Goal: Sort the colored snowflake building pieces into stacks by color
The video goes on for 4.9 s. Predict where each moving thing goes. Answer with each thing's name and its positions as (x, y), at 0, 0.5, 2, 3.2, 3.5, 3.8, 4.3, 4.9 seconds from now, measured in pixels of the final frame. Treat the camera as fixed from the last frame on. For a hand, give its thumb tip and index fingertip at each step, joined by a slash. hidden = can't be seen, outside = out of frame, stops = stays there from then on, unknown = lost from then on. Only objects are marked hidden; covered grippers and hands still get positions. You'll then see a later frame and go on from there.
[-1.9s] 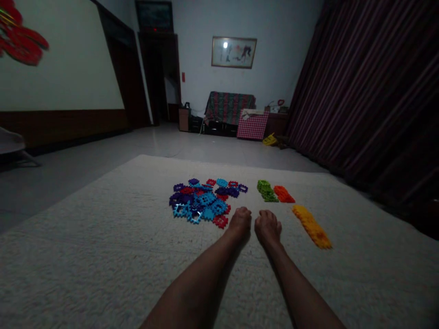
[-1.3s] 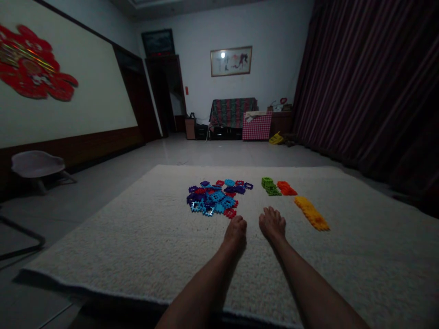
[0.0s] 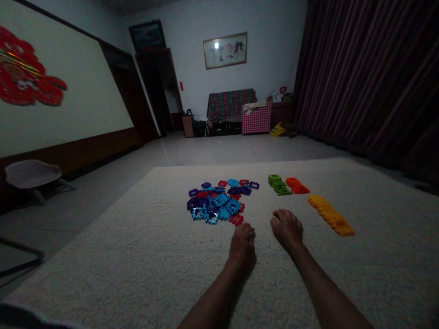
left hand: (250, 235)/(256, 232) (250, 236)/(256, 233) (228, 209)/(229, 203) (225, 201)/(228, 196) (225, 204)/(229, 199) (226, 201)/(230, 199) (203, 199)/(198, 196) (217, 193)/(214, 189)
right hand: (275, 218)/(273, 215) (276, 218)/(273, 214) (248, 208)/(245, 208) (244, 211)/(243, 206) stops

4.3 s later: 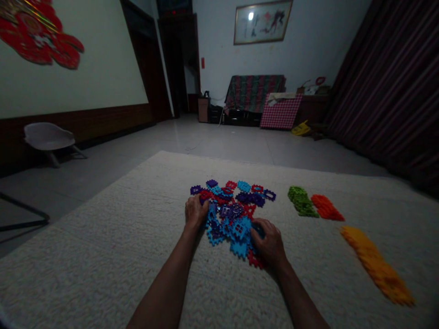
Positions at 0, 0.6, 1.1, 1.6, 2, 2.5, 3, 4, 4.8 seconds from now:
heap of blue, purple and red pieces: (229, 216) (231, 215) (232, 216) (231, 216) (232, 217) (234, 218) (233, 217) (231, 217) (239, 220)
left hand: (206, 200)/(200, 195) (223, 198)/(221, 193) (218, 188)/(221, 197) (220, 185)/(213, 182) (218, 190)/(216, 186) (221, 194)/(224, 189) (230, 187)/(231, 184) (201, 193)/(205, 196) (228, 206)/(230, 201)

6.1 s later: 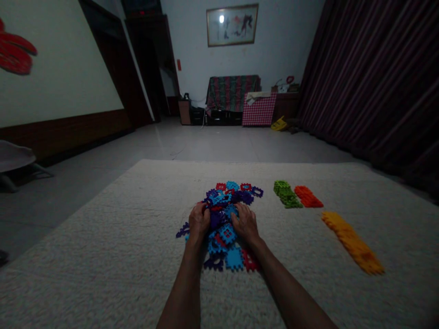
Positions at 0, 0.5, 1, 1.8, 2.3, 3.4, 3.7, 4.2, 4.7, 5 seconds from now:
red window-pattern square piece: (221, 186) (221, 186) (221, 186) (221, 186) (221, 186) (217, 181) (224, 175) (249, 179) (245, 181) (249, 185)
left hand: (205, 210)/(208, 205) (204, 209)/(207, 204) (207, 208)/(210, 203) (216, 214)/(218, 207) (224, 189)/(223, 185) (210, 192)/(214, 190) (209, 193)/(214, 190) (210, 193)/(215, 191) (209, 193)/(214, 190) (217, 192)/(219, 191)
right hand: (233, 213)/(232, 205) (249, 192)/(250, 186) (242, 194)/(240, 189) (232, 247)/(227, 226) (231, 194)/(226, 188) (222, 191)/(215, 187) (228, 183)/(222, 175) (255, 184)/(252, 178) (247, 184)/(247, 179) unknown

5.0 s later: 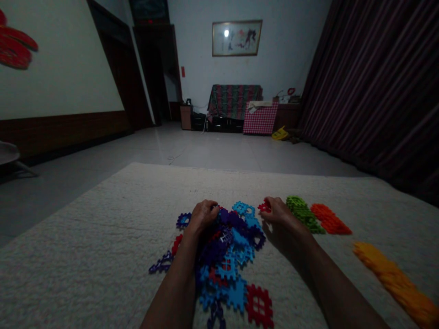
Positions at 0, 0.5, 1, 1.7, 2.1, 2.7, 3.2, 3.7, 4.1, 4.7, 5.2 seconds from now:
red window-pattern square piece: (258, 203) (267, 214) (267, 214) (267, 214) (267, 214) (267, 214) (263, 213) (264, 219) (264, 223) stops
red round-hole square piece: hidden (274, 207) (274, 207) (274, 207) (274, 207) (274, 207) (273, 205) (269, 212) (271, 208) (271, 214) (286, 218)
heap of blue, purple and red pieces: (219, 249) (219, 250) (217, 252) (210, 249) (208, 249) (204, 248) stops
left hand: (217, 208)/(219, 206) (223, 222)/(221, 212) (216, 213)/(219, 209) (289, 294)/(273, 255) (274, 276)/(270, 251) (250, 248)/(250, 239) (251, 246)/(252, 239) (263, 261)/(267, 261) stops

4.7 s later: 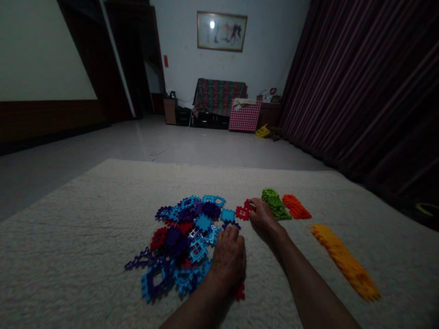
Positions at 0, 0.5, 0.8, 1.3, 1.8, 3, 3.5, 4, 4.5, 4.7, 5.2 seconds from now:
red window-pattern square piece: (242, 213) (242, 213) (242, 213) (242, 213) (242, 213) (241, 214) (265, 217) (292, 231) (290, 232) (290, 233) (294, 237)
red round-hole square piece: (249, 205) (260, 208) (290, 235) (289, 234) (289, 234) (295, 237) (295, 237) hidden hidden hidden hidden
left hand: (240, 247)/(243, 247) (239, 244)/(242, 246) (240, 240)/(243, 240) (249, 273)/(252, 276) (246, 266)/(252, 270) (241, 259)/(249, 263) (241, 261)/(249, 265) (241, 260)/(248, 265) (242, 260)/(249, 265) (242, 261)/(248, 267) (212, 257)/(225, 242)
right hand: (251, 211)/(245, 205) (261, 216)/(257, 202) (289, 241)/(286, 229) (288, 238)/(285, 228) (287, 236)/(287, 228) (247, 223)/(242, 209) (264, 223)/(264, 214) (290, 233)/(291, 228) (287, 233)/(290, 228) (290, 232)/(293, 226) (262, 253)/(253, 243)

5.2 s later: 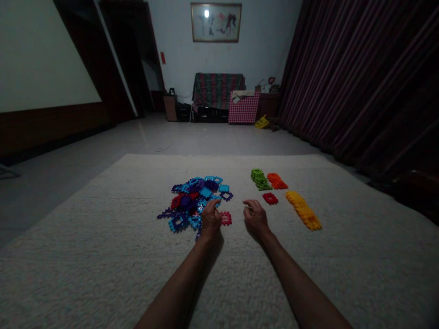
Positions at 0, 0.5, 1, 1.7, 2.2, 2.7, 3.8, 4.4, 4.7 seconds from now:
red window-pattern square piece: (225, 218) (225, 219) (237, 212) (262, 196) (270, 195) stops
red toothed square piece: (176, 202) (176, 202) (176, 202) (176, 202) (176, 202) (176, 202) (179, 199) (209, 198) (222, 215)
left hand: (213, 211)/(221, 202) (218, 221)/(224, 215) (217, 221)/(222, 220) (220, 215)/(225, 213) (221, 214)/(226, 214) (221, 214)/(227, 215) (180, 202)/(179, 198) (204, 196)/(208, 194) (208, 199)/(212, 195)
right hand: (247, 208)/(242, 203) (224, 222)/(223, 215) (236, 215)/(239, 203) (259, 200)/(263, 190) (269, 198)/(274, 189) (257, 201)/(256, 191) (239, 202)/(236, 198) (241, 198)/(239, 193) (234, 198)/(232, 195)

